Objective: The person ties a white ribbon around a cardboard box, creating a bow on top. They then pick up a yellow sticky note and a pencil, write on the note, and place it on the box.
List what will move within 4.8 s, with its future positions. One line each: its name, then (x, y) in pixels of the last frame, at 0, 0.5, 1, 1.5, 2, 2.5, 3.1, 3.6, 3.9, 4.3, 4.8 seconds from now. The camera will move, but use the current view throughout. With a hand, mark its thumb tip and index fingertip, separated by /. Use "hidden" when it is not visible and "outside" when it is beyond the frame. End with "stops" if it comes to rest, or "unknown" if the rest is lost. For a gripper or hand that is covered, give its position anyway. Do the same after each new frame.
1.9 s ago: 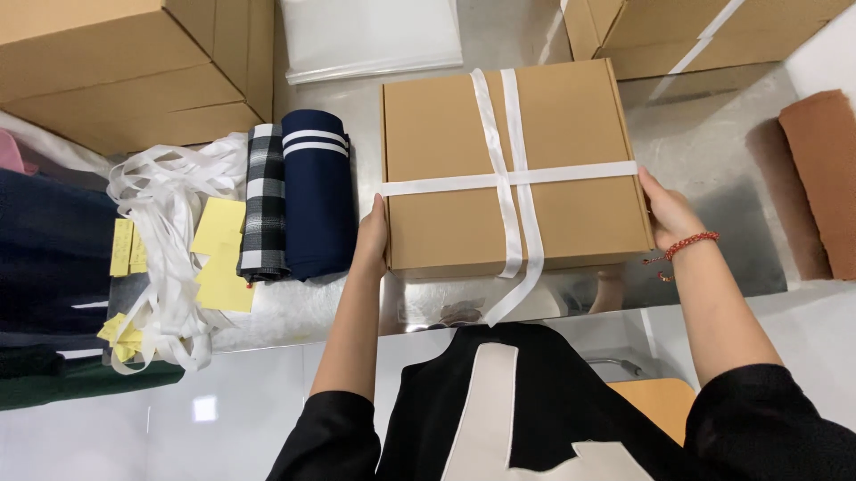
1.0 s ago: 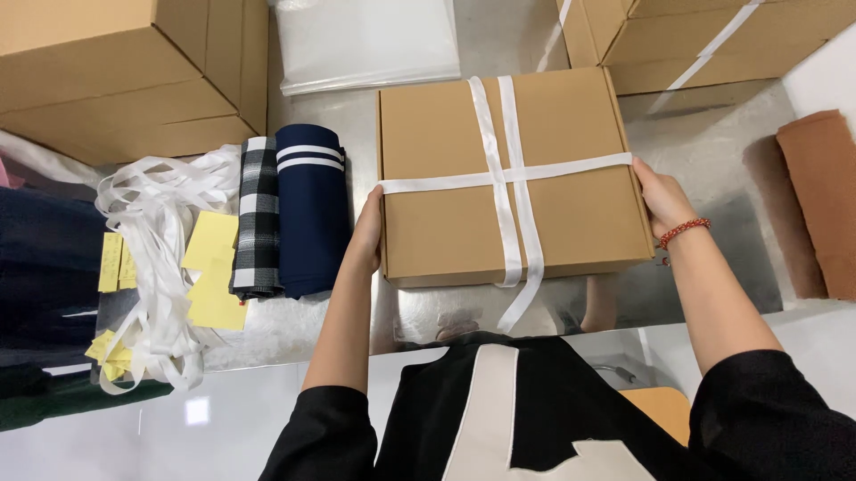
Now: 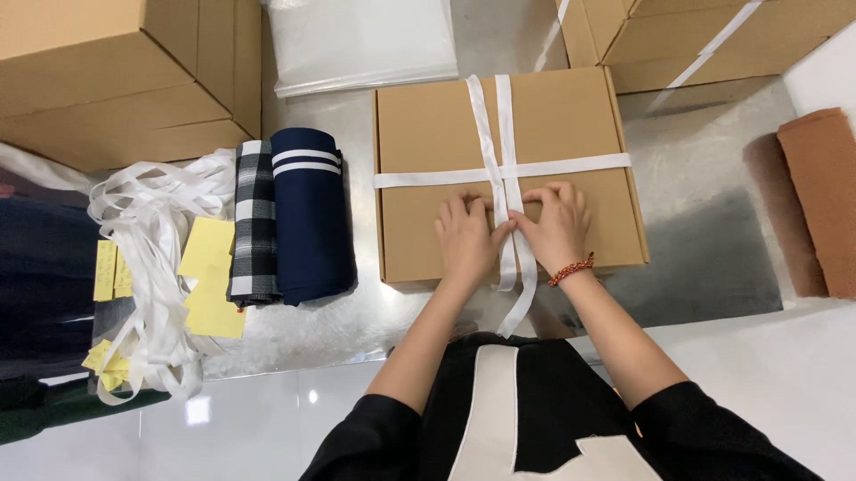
left hand: (512, 228)/(489, 211) (516, 217)/(503, 224) (515, 217)/(506, 222) (520, 223)/(513, 225) (520, 277)/(518, 271) (479, 217)/(468, 182) (480, 178)/(473, 152) (488, 168)/(481, 172) (489, 158)/(486, 164) (482, 163)/(485, 158) (492, 141)/(484, 140)
right hand: (510, 216)/(526, 203) (517, 212)/(516, 222) (518, 226)/(522, 241) (534, 211)/(538, 192) (519, 186)/(499, 194) (548, 261)/(521, 267) (510, 238)/(490, 231) (516, 245)/(495, 239) (513, 230)/(496, 219) (506, 244)/(492, 237) (515, 211)/(510, 197)

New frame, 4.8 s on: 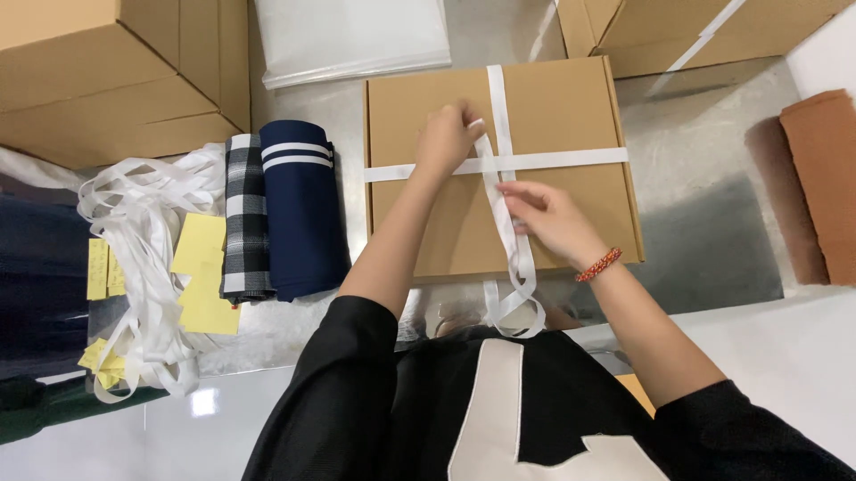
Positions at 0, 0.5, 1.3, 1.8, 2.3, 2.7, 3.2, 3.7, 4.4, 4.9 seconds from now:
left hand: (483, 129)/(475, 128) (492, 112)/(459, 68) (523, 111)/(519, 120) (512, 196)/(499, 185) (501, 178)/(494, 179) (439, 180)/(436, 175) (410, 173)/(405, 169) (475, 193)/(473, 177) (475, 186)/(473, 184) (466, 168)/(460, 169)
right hand: (506, 202)/(501, 186) (475, 57)/(506, 75) (497, 171)/(508, 153) (505, 112)/(510, 118) (581, 80)/(577, 79) (643, 159)/(645, 169) (601, 215)/(628, 250) (524, 127)/(525, 143) (509, 144)/(511, 128) (541, 149)/(541, 168)

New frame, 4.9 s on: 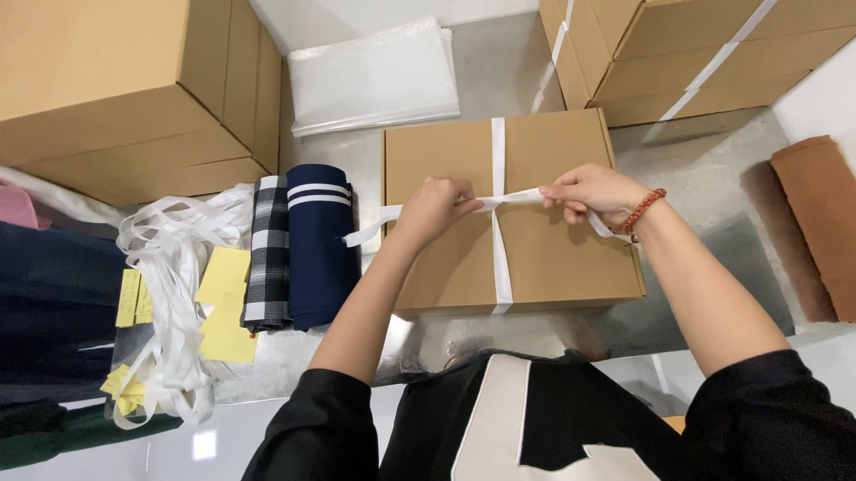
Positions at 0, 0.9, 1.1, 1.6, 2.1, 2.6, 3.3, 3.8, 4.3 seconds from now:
flat brown cardboard box: (503, 207) (522, 236) stops
white ribbon: (498, 202) (521, 235) (520, 239) (521, 240) (517, 243) (514, 253) stops
left hand: (473, 206)/(469, 207) (482, 236)/(474, 242) (481, 236)/(474, 241) (485, 229)/(476, 237) (518, 200)/(516, 220) (519, 232)/(518, 246) (515, 257)/(522, 245) (521, 248)/(526, 237) (524, 245)/(530, 240)
right hand: (543, 190)/(543, 207) (561, 241)/(568, 256) (544, 250)/(560, 274) (584, 241)/(594, 266) (555, 205)/(552, 234) (527, 248)/(525, 268) (522, 247)/(509, 243) (525, 254)/(529, 240) (537, 254)/(538, 230)

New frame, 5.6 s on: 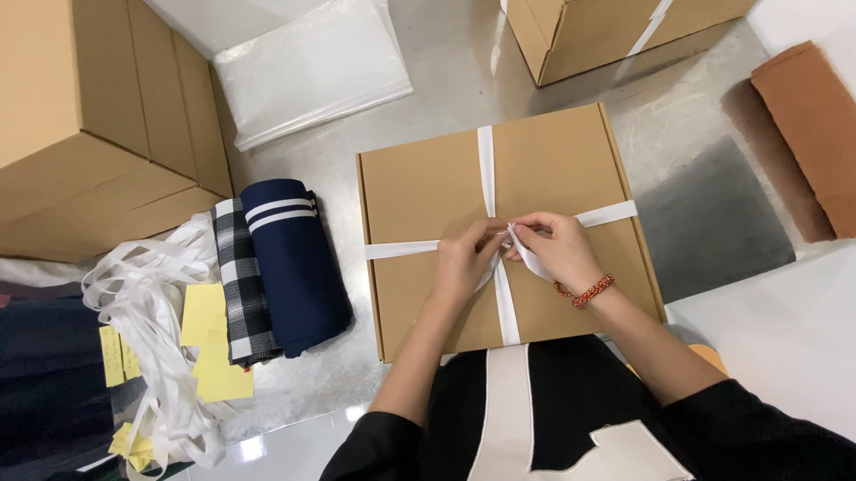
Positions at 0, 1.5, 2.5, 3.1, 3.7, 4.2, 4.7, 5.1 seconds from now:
left hand: (503, 238)/(505, 227) (506, 221)/(501, 224) (494, 200)/(491, 203) (475, 251)/(471, 235) (488, 261)/(487, 260) (492, 270)/(472, 272) (485, 242)/(481, 237) (473, 244)/(467, 235)
right hand: (516, 230)/(509, 223) (512, 226)/(511, 222) (542, 268)/(544, 262) (505, 235)/(504, 228) (499, 227)/(502, 225) (493, 210)/(497, 203) (485, 196)/(478, 184) (504, 194)/(504, 192)

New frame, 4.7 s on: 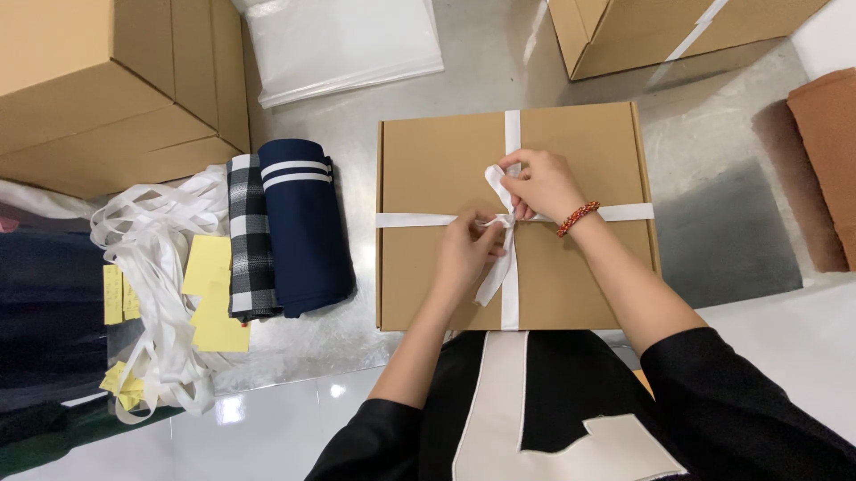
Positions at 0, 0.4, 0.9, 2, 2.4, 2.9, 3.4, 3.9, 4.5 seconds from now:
left hand: (499, 226)/(496, 222) (486, 227)/(482, 217) (479, 202)/(471, 201) (470, 211)/(472, 198) (493, 254)/(483, 226) (488, 192)/(494, 187) (491, 194)/(491, 184) (490, 220)/(486, 213) (479, 249)/(475, 236)
right hand: (505, 180)/(499, 167) (525, 180)/(525, 178) (568, 219)/(570, 221) (587, 216)/(576, 214) (574, 243)/(579, 230) (514, 292)/(513, 289) (536, 216)/(538, 213) (511, 221)/(515, 221) (519, 224)/(523, 210)

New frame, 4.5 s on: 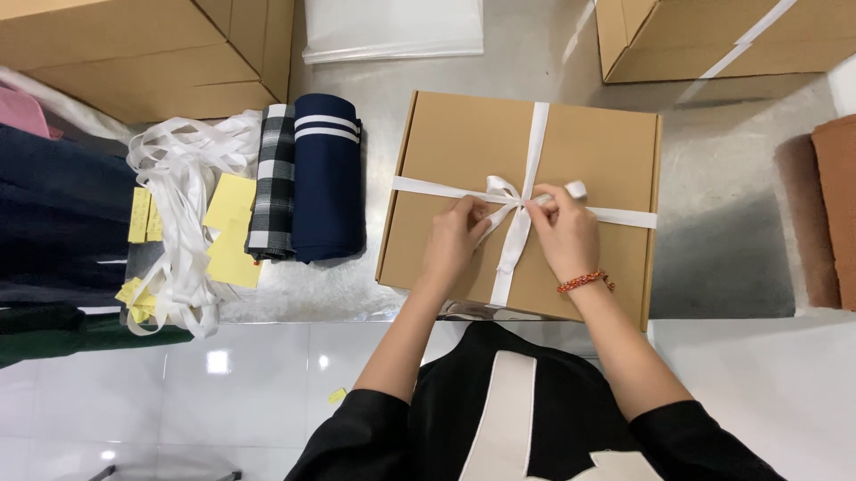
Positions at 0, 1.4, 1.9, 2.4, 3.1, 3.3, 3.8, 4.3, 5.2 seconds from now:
yellow sticky note: (234, 224) (234, 224) (216, 242) (171, 235) (159, 227) (207, 201) (435, 209) (616, 154) (584, 149)
yellow pencil: hidden (255, 253) (274, 233) (278, 219) (234, 192) (225, 174) (487, 211) (673, 163) (677, 141)
left hand: (487, 224)/(485, 211) (233, 275)/(212, 263) (207, 267)/(205, 264) (144, 246)/(146, 239) (127, 237)/(135, 228) (169, 213)/(179, 201) (406, 203)/(408, 187) (540, 185)/(542, 171) (563, 171)/(529, 108)
right hand: (529, 206)/(535, 194) (224, 215)/(225, 215) (271, 224)/(261, 214) (271, 212)/(266, 214) (228, 201)/(234, 197) (198, 165)/(210, 168) (452, 200)/(459, 203) (641, 147)/(658, 151) (730, 121)/(664, 111)

